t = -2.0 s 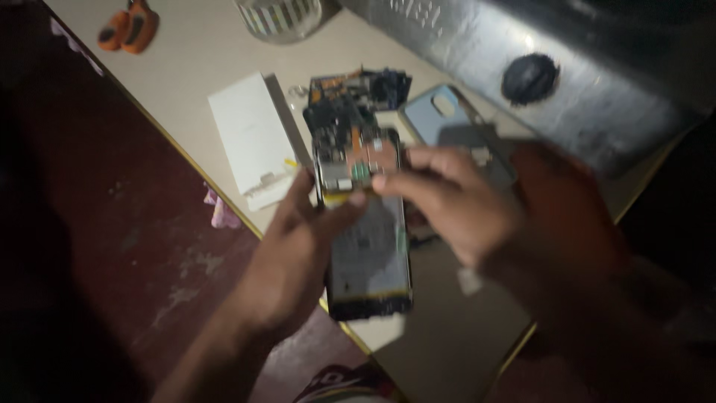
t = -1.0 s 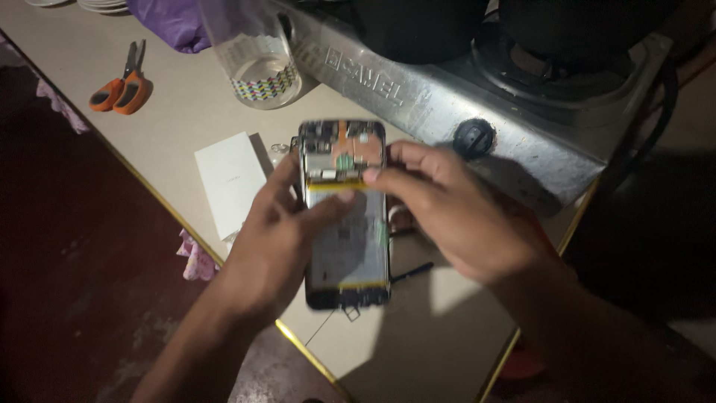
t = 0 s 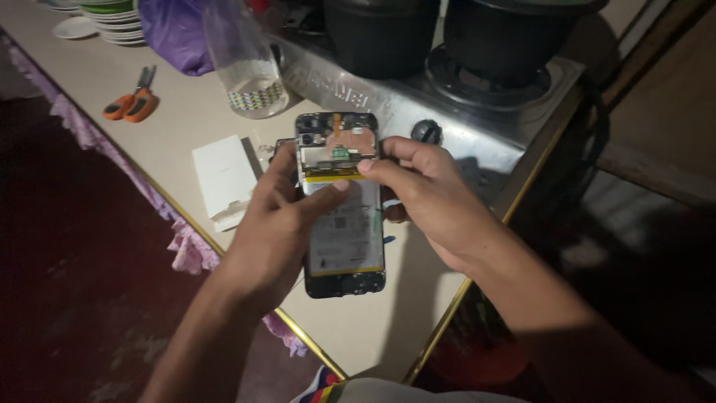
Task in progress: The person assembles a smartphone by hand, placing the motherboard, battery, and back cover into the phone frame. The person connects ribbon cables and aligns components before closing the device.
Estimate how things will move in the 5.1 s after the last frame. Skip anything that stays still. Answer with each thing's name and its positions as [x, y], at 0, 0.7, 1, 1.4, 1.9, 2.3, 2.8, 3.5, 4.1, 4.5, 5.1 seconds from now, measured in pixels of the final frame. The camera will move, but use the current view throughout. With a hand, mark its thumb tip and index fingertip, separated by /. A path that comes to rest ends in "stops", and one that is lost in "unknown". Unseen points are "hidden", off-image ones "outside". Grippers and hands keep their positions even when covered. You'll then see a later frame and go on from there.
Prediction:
opened smartphone frame with yellow-edged battery: [341, 205] [340, 210] [342, 211] [332, 209] [332, 213] [333, 221] [325, 232] [334, 223] [330, 219] [333, 217] [330, 230]
phone motherboard with copper shield: [337, 141] [342, 147] [342, 147] [329, 144] [326, 149] [327, 153] [320, 163] [329, 155] [321, 152] [323, 151] [318, 168]
left hand: [344, 186]/[337, 147] [343, 194]/[341, 155] [346, 193]/[343, 154] [341, 183]/[339, 144] [336, 187]/[335, 149] [332, 195]/[327, 161] [315, 208]/[294, 181] [334, 199]/[337, 163] [328, 194]/[328, 158] [331, 191]/[329, 155] [320, 209]/[326, 173]
right hand: [365, 166]/[357, 175] [365, 177]/[357, 182] [369, 174]/[388, 148] [478, 145]/[433, 181] [573, 153]/[511, 158] [624, 110]/[567, 127] outside/[643, 121] [528, 145]/[424, 133] [340, 226]/[361, 113] [346, 183]/[364, 118] [356, 192]/[357, 163]

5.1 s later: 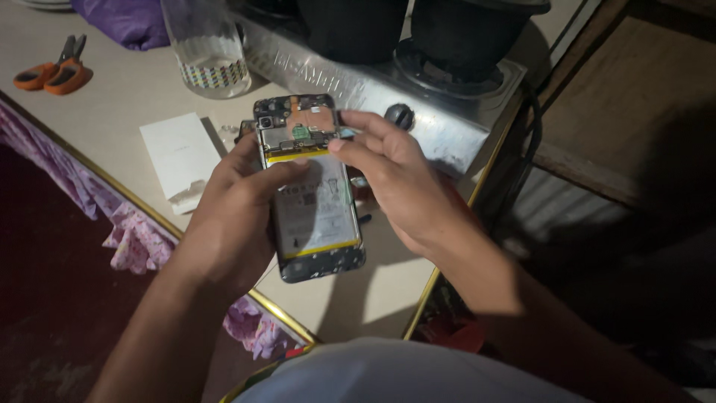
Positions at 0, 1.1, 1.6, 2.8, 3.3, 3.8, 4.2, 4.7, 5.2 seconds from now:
opened smartphone frame with yellow-edged battery: [309, 188] [266, 233] [264, 234] [196, 237] [228, 225] [254, 233] [244, 235] [219, 222] [225, 211]
dark phone back cover with round sticker: hidden [254, 159] [254, 159] [254, 159] [254, 159] [254, 159] [245, 172] [218, 150] [132, 223]
small black battery with white label: hidden [285, 164] [285, 164] [363, 208] [341, 259] [314, 264] stops
phone motherboard with copper shield: [296, 123] [247, 184] [243, 184] [164, 194] [196, 180] [228, 183] [215, 187] [196, 169] [204, 159]
left hand: [302, 162]/[304, 130] [259, 220]/[263, 194] [257, 227]/[257, 195] [177, 217]/[196, 213] [178, 192]/[219, 177] [236, 221]/[246, 195] [219, 224]/[233, 199] [143, 192]/[229, 177] [155, 182]/[234, 167]
right hand: [337, 148]/[333, 125] [355, 233]/[360, 223] [359, 221]/[363, 211] [391, 208]/[393, 206] [374, 250]/[376, 237] [317, 179]/[323, 181] [290, 184]/[309, 180] [340, 137]/[338, 135] [333, 175]/[339, 165]

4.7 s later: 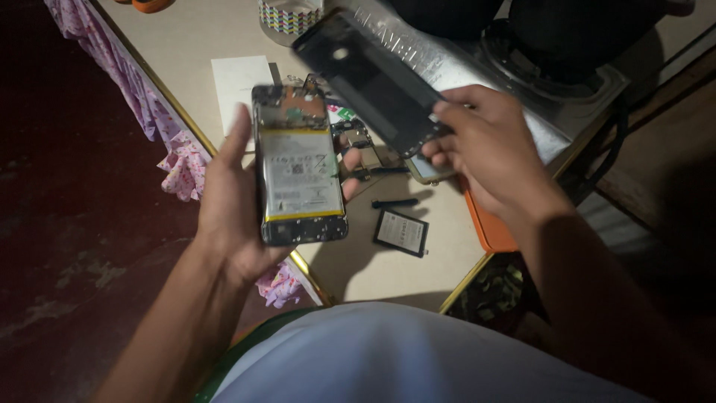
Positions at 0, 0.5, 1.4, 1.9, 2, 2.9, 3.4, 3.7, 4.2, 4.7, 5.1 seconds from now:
opened smartphone frame with yellow-edged battery: [299, 166] [304, 156] [296, 154] [297, 155] [299, 155] [318, 139] [319, 151] [317, 154] [250, 196] [307, 188] hidden
dark phone back cover with round sticker: [371, 84] [415, 126] [325, 160] [333, 157] [335, 159] [341, 142] [343, 137] [341, 139] [284, 190] [331, 184] [357, 182]
left hand: [241, 117]/[316, 123] [251, 110]/[320, 115] [264, 114]/[336, 123] [261, 101]/[348, 124] [270, 83]/[356, 122] [318, 99]/[330, 106] [316, 101]/[329, 104] [296, 93]/[344, 117] [232, 139]/[287, 143] [284, 130]/[352, 143] [340, 169]/[351, 174]
right hand: [437, 108]/[431, 106] [434, 144]/[442, 135] [332, 226]/[333, 188] [325, 224]/[343, 155] [321, 225]/[339, 149] [338, 233]/[347, 163] [349, 214]/[349, 152] [353, 203]/[349, 141] [313, 276]/[302, 210] [369, 213]/[344, 219] [375, 207]/[358, 199]

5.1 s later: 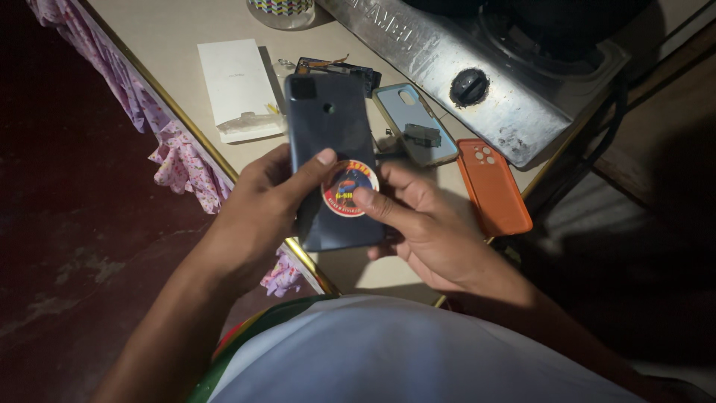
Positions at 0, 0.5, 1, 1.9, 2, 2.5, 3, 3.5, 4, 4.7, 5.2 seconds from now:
opened smartphone frame with yellow-edged battery: hidden hidden hidden [334, 201] [348, 204] [350, 195] [352, 194] [358, 203] [359, 203] [352, 199] [362, 205]
dark phone back cover with round sticker: [335, 162] [342, 134] [345, 134] [309, 203] [322, 208] [264, 178] [267, 182] [277, 184] [280, 183] [284, 191] [322, 203]
left hand: [327, 154]/[339, 159] [328, 151]/[338, 159] [329, 148]/[339, 156] [336, 184]/[286, 136] [352, 189]/[303, 134] [248, 126]/[303, 101] [256, 123]/[309, 96] [269, 123]/[321, 96] [275, 122]/[322, 95] [307, 145]/[318, 108] [360, 172]/[305, 125]
right hand: [366, 193]/[348, 185] [376, 182]/[366, 169] [379, 180]/[371, 169] [355, 166]/[343, 144] [380, 143]/[352, 117] [388, 149]/[376, 109] [387, 146]/[381, 111] [381, 144]/[385, 115] [383, 144]/[391, 118] [396, 141]/[388, 106] [383, 153]/[358, 147]

